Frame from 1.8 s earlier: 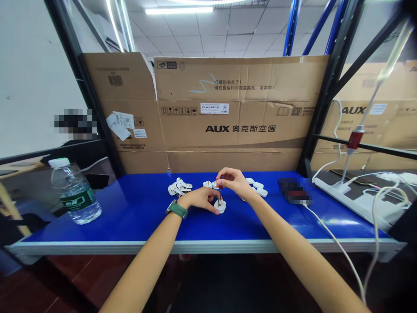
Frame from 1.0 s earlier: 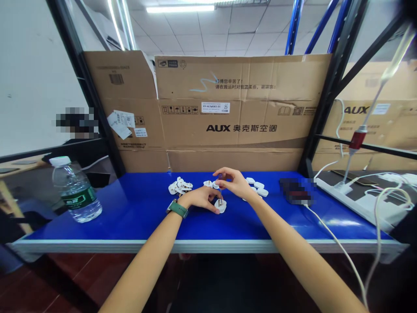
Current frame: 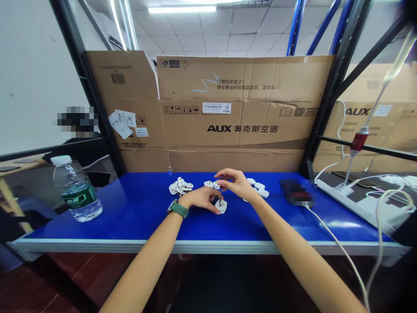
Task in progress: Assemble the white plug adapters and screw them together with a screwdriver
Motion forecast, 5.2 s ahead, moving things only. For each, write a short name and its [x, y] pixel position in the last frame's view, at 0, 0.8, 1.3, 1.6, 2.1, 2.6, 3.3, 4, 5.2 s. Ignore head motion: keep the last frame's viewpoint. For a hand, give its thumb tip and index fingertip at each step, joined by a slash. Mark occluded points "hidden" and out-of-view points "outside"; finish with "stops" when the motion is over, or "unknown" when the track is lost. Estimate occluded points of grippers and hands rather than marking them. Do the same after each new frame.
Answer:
small screwdriver: [222, 190] [222, 190] [222, 189] [221, 190] [222, 190] [225, 178] hidden hidden hidden
white plug adapter: [221, 206] [221, 206] [221, 207] [221, 207] [221, 207] [229, 196] [225, 187] stops
white plug base with pins: hidden hidden hidden hidden hidden hidden hidden [194, 185] [217, 182]
white plug cover: hidden hidden hidden hidden hidden [247, 199] [247, 199] [243, 197] [225, 173]
left hand: [219, 215]/[223, 203] [220, 216]/[222, 203] [220, 215]/[223, 203] [220, 215]/[222, 203] [220, 215]/[224, 202] [198, 177]/[197, 180] [197, 191]/[188, 181] [198, 190]/[192, 181] [220, 190]/[221, 175]
right hand: [218, 184]/[216, 178] [217, 184]/[216, 179] [218, 182]/[215, 177] [218, 182]/[216, 179] [216, 183]/[218, 184] [223, 179]/[222, 181] [237, 176]/[237, 178] [235, 192]/[241, 187] [227, 171]/[228, 172]

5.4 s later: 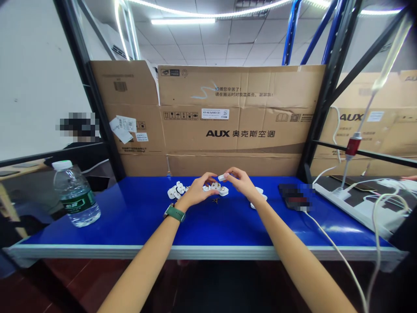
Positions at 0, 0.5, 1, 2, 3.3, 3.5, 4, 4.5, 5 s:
white plug base with pins: [215, 186] [214, 184] [215, 182] [216, 181] [218, 180] [218, 181] [220, 196] [223, 207] [222, 207]
white plug cover: [222, 177] [221, 176] [218, 177] [218, 177] [218, 178] [218, 179] [221, 200] [223, 212] [222, 211]
left hand: [220, 193]/[218, 178] [219, 193]/[217, 177] [215, 183]/[213, 172] [216, 181]/[217, 174] [217, 183]/[217, 177] [214, 182]/[216, 180] [216, 188]/[217, 191] [202, 190]/[206, 186] [202, 192]/[206, 182]
right hand: [225, 175]/[225, 177] [224, 175]/[224, 177] [220, 183]/[221, 178] [221, 180]/[219, 177] [223, 182]/[219, 179] [222, 184]/[218, 181] [226, 194]/[221, 194] [227, 206]/[224, 206] [226, 207]/[223, 206]

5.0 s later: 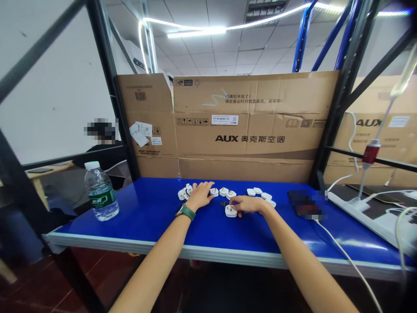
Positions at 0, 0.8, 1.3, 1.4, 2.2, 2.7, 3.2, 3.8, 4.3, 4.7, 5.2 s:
small screwdriver: hidden hidden hidden hidden hidden hidden hidden [234, 187] [229, 196] stops
small dark screw: hidden [221, 202] [224, 193] [225, 194] [229, 200] [228, 211] [228, 211] hidden hidden hidden hidden
left hand: [211, 194]/[214, 184] [220, 203]/[221, 202] [224, 193]/[224, 195] [225, 193]/[225, 195] [224, 214]/[228, 205] [226, 225]/[230, 210] stops
right hand: [234, 210]/[231, 210] [235, 187]/[233, 184] [227, 194]/[226, 193] [226, 194]/[225, 194] [233, 201]/[228, 200] [230, 214]/[228, 213] [229, 215]/[228, 214] [235, 180]/[235, 184] [230, 182]/[233, 190] [229, 183]/[232, 190] [229, 186]/[223, 185]

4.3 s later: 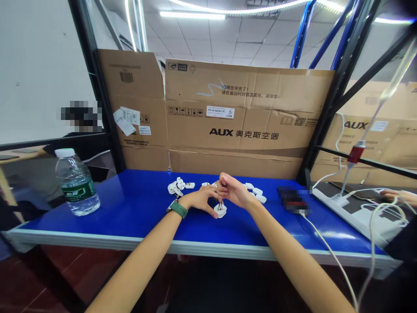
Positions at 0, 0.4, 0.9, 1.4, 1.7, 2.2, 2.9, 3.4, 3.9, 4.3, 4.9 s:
small screwdriver: [222, 191] [221, 191] [222, 191] [223, 191] [222, 192] [223, 194] [221, 195] [225, 181] [241, 184] [251, 186] [264, 189]
white plug base with pins: [220, 210] [220, 209] [220, 210] [220, 209] [220, 210] [220, 210] [220, 210] [228, 199] [224, 193] stops
white plug cover: [220, 214] [220, 213] [220, 215] [220, 214] [220, 214] [221, 215] [220, 215] [228, 203] [224, 196] stops
left hand: [217, 220]/[223, 206] [216, 220]/[223, 206] [218, 219]/[223, 206] [218, 219]/[223, 207] [218, 219]/[223, 207] [218, 218]/[223, 208] [218, 218]/[225, 203] [193, 185]/[202, 181] [190, 189]/[195, 184] [188, 189]/[195, 185] [190, 191]/[198, 186]
right hand: [224, 177]/[226, 185] [222, 178]/[225, 185] [222, 181]/[216, 179] [223, 184]/[215, 179] [220, 184]/[217, 182] [218, 187]/[216, 184] [218, 187]/[214, 182] [224, 181]/[221, 180] [239, 173]/[229, 166] [249, 185]/[242, 181] [245, 190]/[239, 183]

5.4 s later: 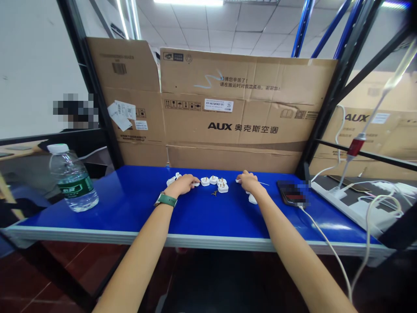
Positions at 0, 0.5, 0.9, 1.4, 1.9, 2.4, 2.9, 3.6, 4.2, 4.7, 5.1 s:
small screwdriver: [261, 183] [260, 183] [239, 184] [245, 185] [243, 187] [243, 189] hidden hidden hidden hidden hidden
white plug base with pins: [195, 183] [197, 182] [196, 178] [197, 176] [205, 181] [208, 182] [210, 182] [214, 188] [214, 186] [215, 182] [216, 180]
white plug cover: [239, 180] [237, 178] [231, 169] [236, 163] [230, 168] [227, 170] [224, 173] [219, 177] [216, 183] [216, 179] [217, 178]
left hand: [193, 186]/[200, 183] [195, 182]/[199, 184] [194, 178]/[197, 181] [194, 176]/[198, 178] [207, 181]/[212, 178] [211, 189]/[213, 179] [216, 192]/[214, 181] [217, 198]/[217, 188] [218, 193]/[218, 185] [217, 188]/[214, 179] [217, 181]/[214, 174]
right hand: [242, 182]/[238, 181] [241, 179]/[237, 178] [235, 166]/[231, 171] [240, 162]/[237, 165] [235, 165]/[234, 170] [232, 166]/[230, 171] unknown

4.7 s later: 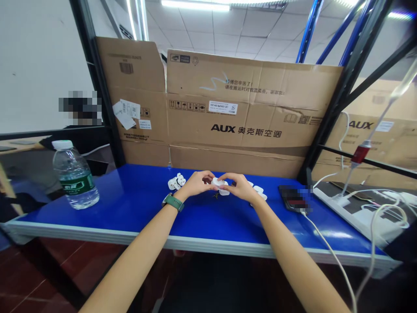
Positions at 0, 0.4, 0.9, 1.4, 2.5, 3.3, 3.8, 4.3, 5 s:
white plug base with pins: [218, 184] [219, 183] [219, 182] [220, 187] [216, 217] [219, 212] [219, 208] stops
white plug cover: [219, 181] [219, 180] [220, 178] [220, 191] [216, 221] [219, 216] [219, 212] stops
left hand: [219, 190]/[216, 181] [219, 183]/[216, 176] [218, 182]/[217, 179] [220, 187]/[218, 190] [211, 219]/[219, 213] [216, 215]/[217, 210] [217, 212]/[214, 207] stops
right hand: [220, 186]/[219, 182] [219, 186]/[219, 182] [223, 183]/[219, 182] [222, 188]/[219, 188] [222, 199]/[217, 198] stops

